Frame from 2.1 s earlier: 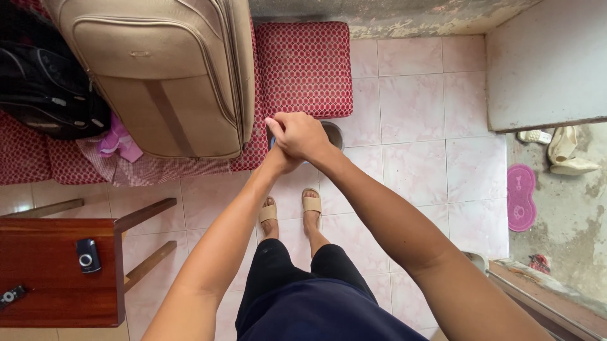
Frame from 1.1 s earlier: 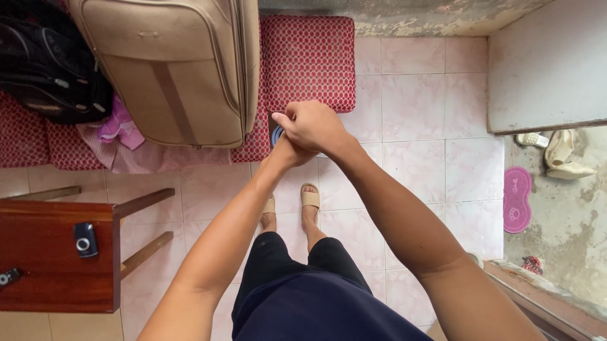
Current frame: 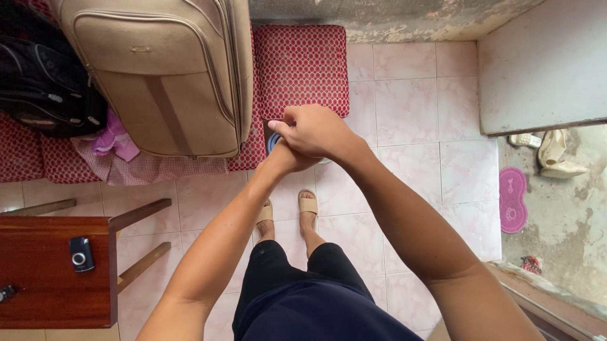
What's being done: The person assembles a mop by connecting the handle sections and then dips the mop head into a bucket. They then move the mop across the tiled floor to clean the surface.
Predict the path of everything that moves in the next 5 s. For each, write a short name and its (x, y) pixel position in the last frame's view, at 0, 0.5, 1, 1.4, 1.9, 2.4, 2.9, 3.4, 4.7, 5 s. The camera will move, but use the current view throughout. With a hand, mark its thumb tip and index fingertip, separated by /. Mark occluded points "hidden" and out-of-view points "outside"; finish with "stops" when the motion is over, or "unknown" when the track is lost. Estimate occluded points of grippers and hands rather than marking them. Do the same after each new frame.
blue spin mop: hidden (281, 138) (278, 141) (276, 143) (275, 143) (274, 144) (272, 145) (274, 147) hidden (295, 139)
left hand: (326, 147)/(330, 132) (328, 150)/(330, 140) (317, 140)/(321, 127) (315, 149)/(318, 140) (316, 144)/(321, 132) (323, 147)/(327, 126) (324, 145)/(325, 130) (322, 145)/(323, 130) (306, 150)/(308, 138) (301, 147)/(301, 134)
right hand: (271, 125)/(289, 128) (281, 127)/(296, 131) (271, 115)/(284, 124) (276, 132)/(285, 136) (266, 126)/(278, 129) (266, 131)/(283, 130) (273, 126)/(283, 130) (279, 133)/(284, 135) (282, 135)/(285, 120) (288, 146)/(291, 133)

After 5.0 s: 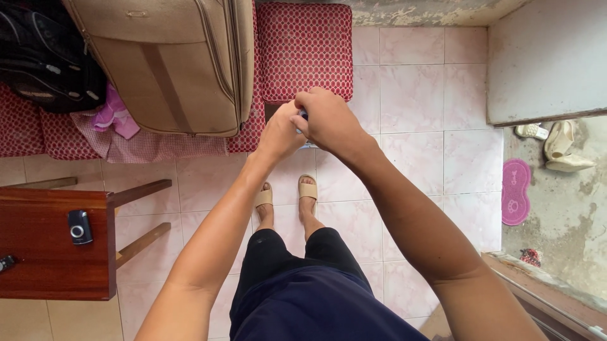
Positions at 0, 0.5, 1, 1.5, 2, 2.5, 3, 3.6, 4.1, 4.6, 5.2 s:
blue spin mop: (303, 114) (296, 114) hidden hidden hidden (302, 125) (305, 124) (283, 102) (290, 109) (279, 114) (290, 107)
left hand: (308, 123)/(308, 109) (301, 111)/(301, 98) (314, 107)/(303, 88) (308, 118)/(309, 100) (310, 121)/(310, 108) (337, 140)/(328, 128) (357, 142)/(348, 130) (322, 117)/(323, 107) (332, 124)/(334, 111) (334, 128)/(332, 114) (322, 134)/(325, 125)
right hand: (295, 120)/(299, 107) (301, 109)/(295, 103) (277, 83)/(291, 72) (271, 87)/(276, 89) (275, 94)/(276, 95) (316, 123)/(323, 123) (337, 121)/(337, 112) (300, 99)/(299, 91) (318, 108)/(312, 96) (311, 108)/(308, 95) (301, 116)/(297, 107)

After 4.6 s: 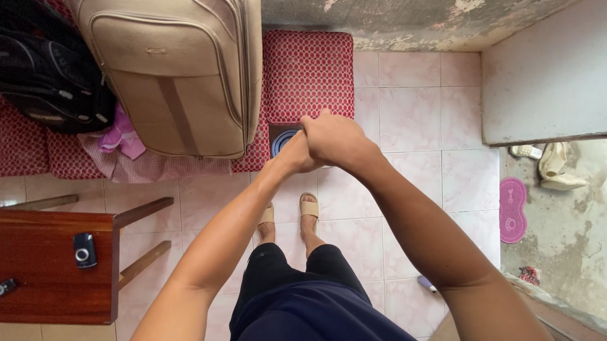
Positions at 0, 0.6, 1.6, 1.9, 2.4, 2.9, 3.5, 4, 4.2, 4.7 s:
blue spin mop: (284, 145) (293, 136) (287, 133) (287, 132) (283, 140) (281, 153) (278, 137) (278, 133) (279, 141) (292, 159)
left hand: (337, 158)/(334, 144) (324, 160)/(326, 152) (334, 152)/(333, 139) (327, 157)/(329, 144) (317, 160)/(321, 149) (317, 170)/(320, 155) (321, 154)/(323, 141) (313, 149)/(317, 135) (314, 152)/(319, 142) (329, 176)/(329, 162)
right hand: (315, 139)/(311, 127) (304, 146)/(300, 137) (310, 135)/(304, 119) (306, 139)/(299, 123) (294, 144)/(291, 134) (297, 159)/(294, 148) (300, 137)/(297, 123) (291, 132)/(287, 121) (294, 139)/(290, 126) (312, 166)/(311, 149)

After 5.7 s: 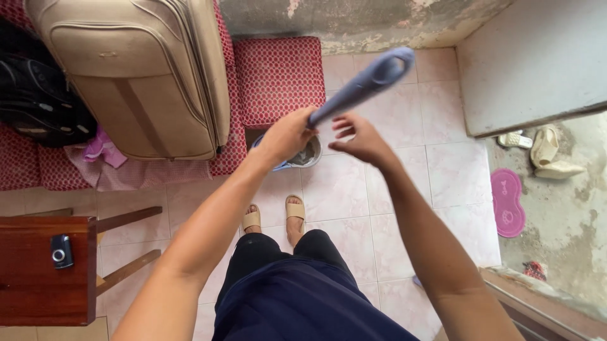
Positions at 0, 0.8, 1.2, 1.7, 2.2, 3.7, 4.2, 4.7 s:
blue spin mop: (327, 111) (343, 128) (371, 164) (383, 263) (385, 277) (368, 322) (374, 322) (404, 252)
left hand: (315, 129)/(317, 117) (328, 111)/(333, 120) (322, 144)/(322, 146) (351, 221)/(354, 203) (365, 245)/(382, 236) outside outside (412, 316)/(403, 315)
right hand: (330, 147)/(335, 121) (318, 138)/(318, 132) (341, 165)/(342, 160) (366, 248)/(368, 243) (376, 254)/(381, 250) (340, 314)/(344, 293) (353, 326)/(354, 306) (377, 273)/(377, 254)

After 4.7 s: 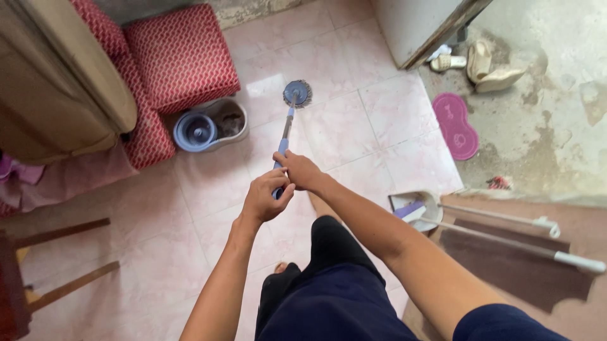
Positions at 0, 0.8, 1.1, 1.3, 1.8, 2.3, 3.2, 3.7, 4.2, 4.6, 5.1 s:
blue spin mop: (285, 137) (312, 33) (305, 35) (297, 45) (285, 90) (293, 154) (263, 56) (259, 43) (306, 131) (305, 140) (245, 57)
left hand: (293, 187)/(286, 190) (336, 60)/(330, 58) (311, 61)/(310, 58) (296, 92)/(313, 81) (298, 149)/(299, 140) (313, 203)/(308, 195) (288, 105)/(282, 102) (276, 93)/(275, 88) (335, 172)/(330, 168) (333, 180)/(327, 176) (269, 105)/(269, 100)
right hand: (282, 178)/(276, 159) (313, 69)/(312, 64) (309, 73)/(311, 66) (307, 97)/(316, 89) (296, 150)/(307, 134) (310, 221)/(317, 205) (284, 101)/(291, 90) (273, 91)/(286, 79) (347, 182)/(348, 169) (344, 188)/(344, 178) (271, 100)/(277, 89)

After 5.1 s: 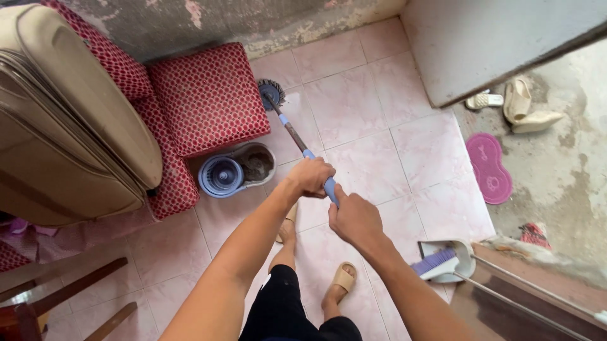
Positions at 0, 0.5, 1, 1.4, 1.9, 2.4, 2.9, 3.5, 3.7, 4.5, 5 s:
blue spin mop: (301, 144) (307, 150) (375, 254) (388, 256) (345, 162) (285, 138) (290, 119) (358, 93) (361, 103) (330, 193) (365, 142)
left hand: (321, 189)/(321, 183) (328, 190)/(330, 181) (396, 288)/(392, 281) (407, 286)/(401, 280) (352, 202)/(359, 187) (294, 191)/(290, 148) (287, 168)/(285, 162) (376, 152)/(375, 144) (377, 163)/(375, 155) (328, 256)/(329, 252) (359, 196)/(361, 190)
right hand: (333, 205)/(338, 186) (337, 209)/(341, 196) (420, 324)/(418, 311) (433, 327)/(420, 310) (363, 218)/(357, 206) (279, 165)/(287, 152) (283, 156)/(276, 139) (346, 137)/(341, 127) (349, 143)/(344, 133) (321, 219)/(316, 204) (341, 171)/(341, 161)

